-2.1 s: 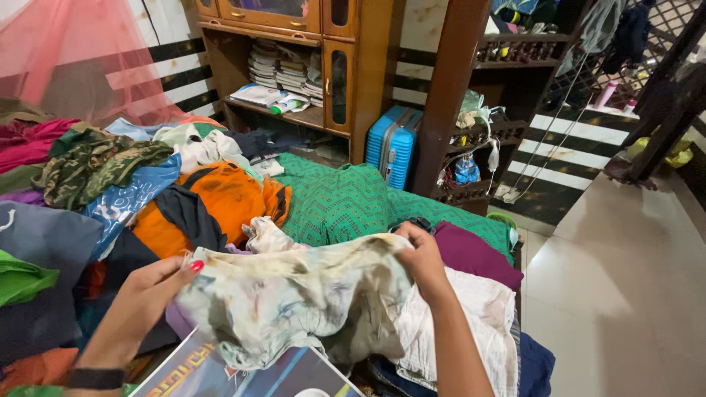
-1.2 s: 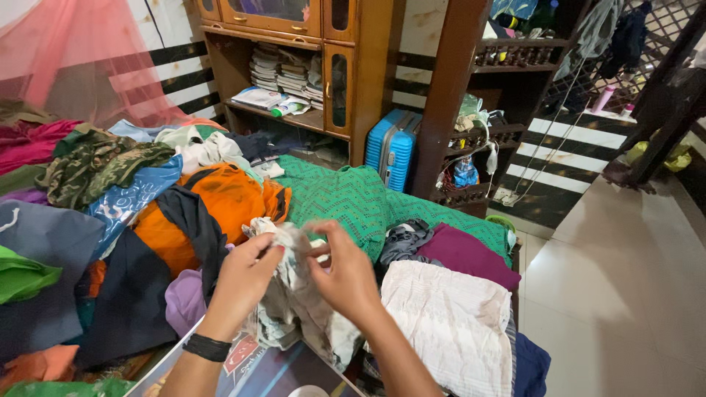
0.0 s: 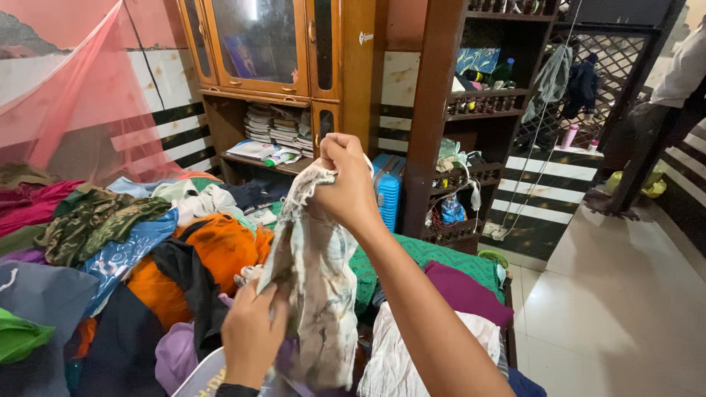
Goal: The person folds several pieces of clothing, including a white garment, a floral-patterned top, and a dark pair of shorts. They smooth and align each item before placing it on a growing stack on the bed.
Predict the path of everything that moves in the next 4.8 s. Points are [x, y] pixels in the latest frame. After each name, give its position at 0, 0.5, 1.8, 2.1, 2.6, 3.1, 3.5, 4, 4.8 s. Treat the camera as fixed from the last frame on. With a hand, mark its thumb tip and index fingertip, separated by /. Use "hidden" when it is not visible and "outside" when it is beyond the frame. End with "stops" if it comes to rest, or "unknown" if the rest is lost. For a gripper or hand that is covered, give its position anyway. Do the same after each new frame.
cream floral-patterned top: [314, 276] [319, 235] [458, 198] [486, 192] [382, 196] [334, 347] [314, 377] [312, 379] [308, 384]
left hand: [282, 298]/[273, 286] [292, 320]/[274, 284] [290, 260]/[253, 243] [206, 275]/[202, 262] [28, 264]/[10, 255] [202, 383]/[196, 361] outside outside outside
right hand: [324, 181]/[323, 158] [370, 150]/[371, 127] [443, 205]/[442, 191] [452, 218]/[452, 203] [462, 245]/[461, 230] [498, 308]/[498, 292] outside outside outside

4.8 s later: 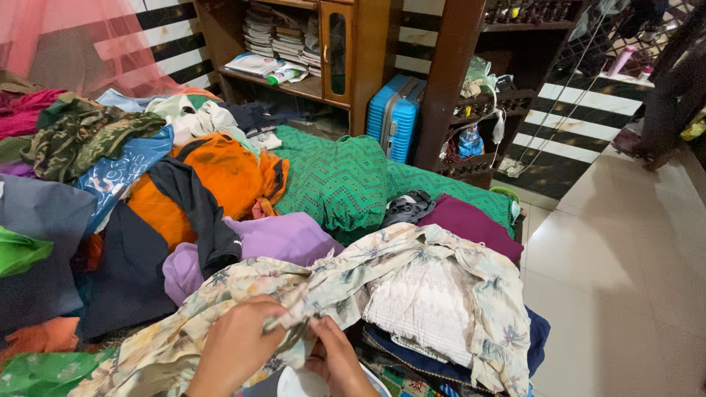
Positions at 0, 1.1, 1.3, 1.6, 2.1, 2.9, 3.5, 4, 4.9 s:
cream floral-patterned top: [314, 292] [314, 297] [314, 292] [322, 284] [324, 285] [319, 277] [303, 287] [313, 294] [307, 297]
left hand: [283, 333]/[286, 317] [292, 287]/[298, 274] [305, 265]/[306, 247] [296, 262]/[301, 257] [300, 277]/[302, 275] [260, 277]/[257, 259] [259, 351]/[255, 334] [262, 327]/[250, 294] outside/[130, 359]
right hand: [315, 325]/[311, 329] [313, 339]/[313, 320] [334, 326]/[324, 323] [316, 341]/[331, 331] [309, 335]/[321, 332] [283, 330]/[304, 326] [290, 323]/[308, 315] [286, 330]/[289, 324] [317, 300]/[330, 304]

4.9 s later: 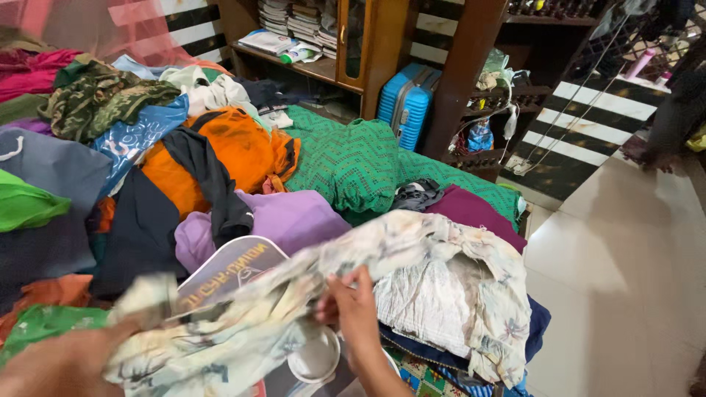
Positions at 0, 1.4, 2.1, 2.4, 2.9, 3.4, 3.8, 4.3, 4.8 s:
cream floral-patterned top: [320, 276] [309, 280] [316, 283] [318, 281] [305, 296] [306, 293] [304, 292] [299, 289] [298, 289]
left hand: [129, 383]/[145, 325] [291, 336]/[285, 329] [280, 308]/[278, 301] [280, 273]/[276, 266] [263, 299]/[274, 295] [266, 320]/[254, 297] [217, 302]/[214, 281] [163, 338]/[145, 308] [184, 383]/[184, 361]
right hand: [331, 279]/[342, 283] [311, 316]/[310, 299] [316, 332]/[306, 325] [313, 328]/[305, 321] [321, 301]/[310, 284] [342, 263]/[339, 254] [341, 257]/[339, 251] [358, 243]/[358, 237] [361, 239]/[360, 231]

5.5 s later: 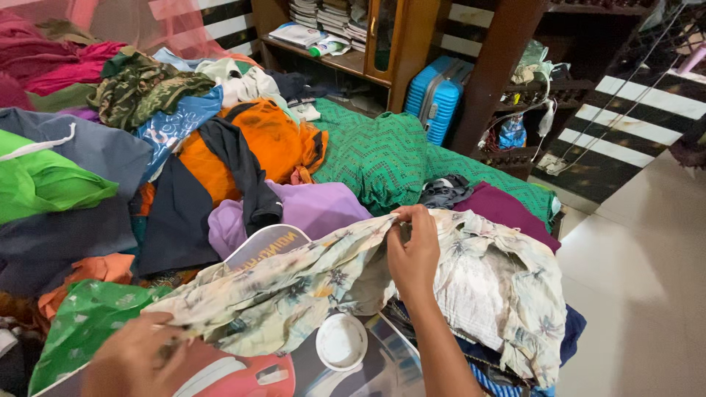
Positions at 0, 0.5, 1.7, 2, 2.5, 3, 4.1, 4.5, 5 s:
left hand: [185, 344]/[177, 334] [274, 310]/[239, 267] [139, 315]/[141, 303] [222, 304]/[219, 297] [241, 275]/[238, 282] [147, 283]/[165, 252] [253, 349]/[254, 328] [179, 323]/[185, 306] [196, 350]/[183, 327]
right hand: [398, 226]/[401, 219] [370, 242]/[379, 227] [336, 345]/[330, 326] [306, 358]/[313, 319] [308, 326]/[312, 313] [318, 353]/[295, 317] [286, 347]/[274, 323] [282, 344]/[281, 330] [284, 327]/[287, 312]

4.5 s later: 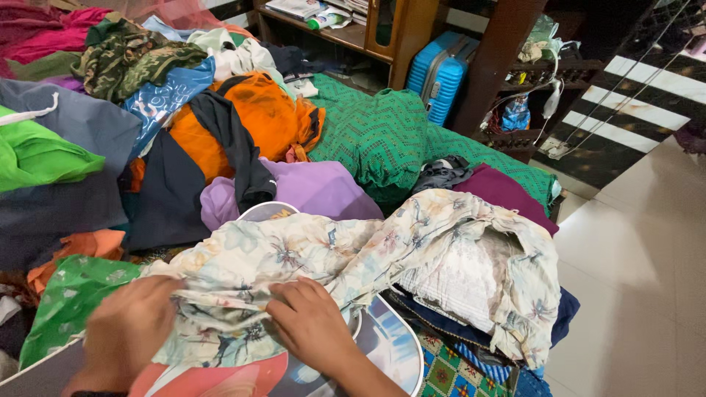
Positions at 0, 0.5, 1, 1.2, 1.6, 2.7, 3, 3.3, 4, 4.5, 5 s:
cream floral-patterned top: [320, 262] [321, 262] [320, 263] [320, 267] [348, 263] [378, 247] [379, 245] [378, 248] [352, 256] [345, 263] [332, 264]
left hand: [170, 302]/[175, 284] [187, 327]/[174, 305] [167, 335]/[162, 308] [159, 346]/[162, 311] [344, 268]/[340, 237] [460, 260]/[454, 226] [469, 248]/[453, 234] [485, 255]/[486, 249] [288, 203]/[342, 199] [309, 240]/[313, 233] [428, 328]/[402, 242]
right hand: [274, 324]/[273, 310] [276, 308]/[279, 292] [266, 335]/[269, 328] [274, 342]/[277, 328] [405, 263]/[411, 252] [659, 192]/[654, 187] [660, 183]/[640, 161] [680, 215]/[676, 202] [428, 251]/[430, 261] [493, 252]/[521, 246] [488, 257]/[488, 254]

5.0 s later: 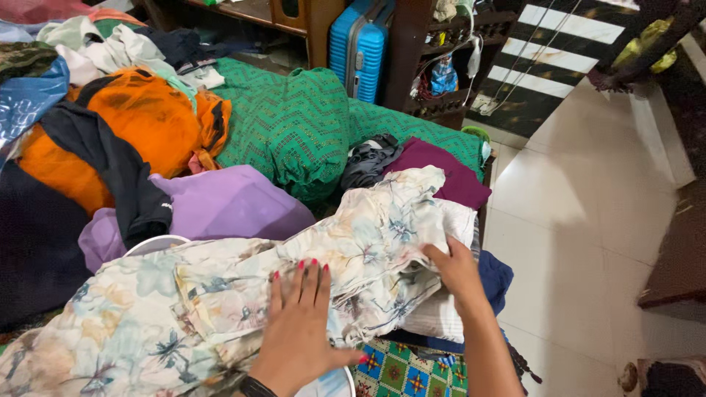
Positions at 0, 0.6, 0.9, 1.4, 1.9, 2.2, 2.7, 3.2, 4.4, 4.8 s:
cream floral-patterned top: [248, 298] [302, 275] [263, 281] [188, 302] [191, 300] [186, 301] [300, 324] [312, 323] [294, 304] [229, 301]
left hand: [363, 352]/[322, 258] [380, 325]/[365, 275] [63, 287]/[157, 254] [128, 306]/[105, 271] [342, 347]/[303, 263] [310, 296]/[287, 249] [347, 311]/[331, 272] [367, 345]/[335, 273] [339, 348]/[331, 324] [227, 335]/[211, 299]
right hand: [426, 248]/[427, 244] [513, 210]/[498, 178] [192, 334]/[215, 296] [255, 311]/[280, 276] [325, 291]/[347, 278] [372, 260]/[363, 268] [416, 283]/[387, 268] [415, 291]/[395, 271] [382, 212]/[395, 203] [282, 243]/[302, 239]

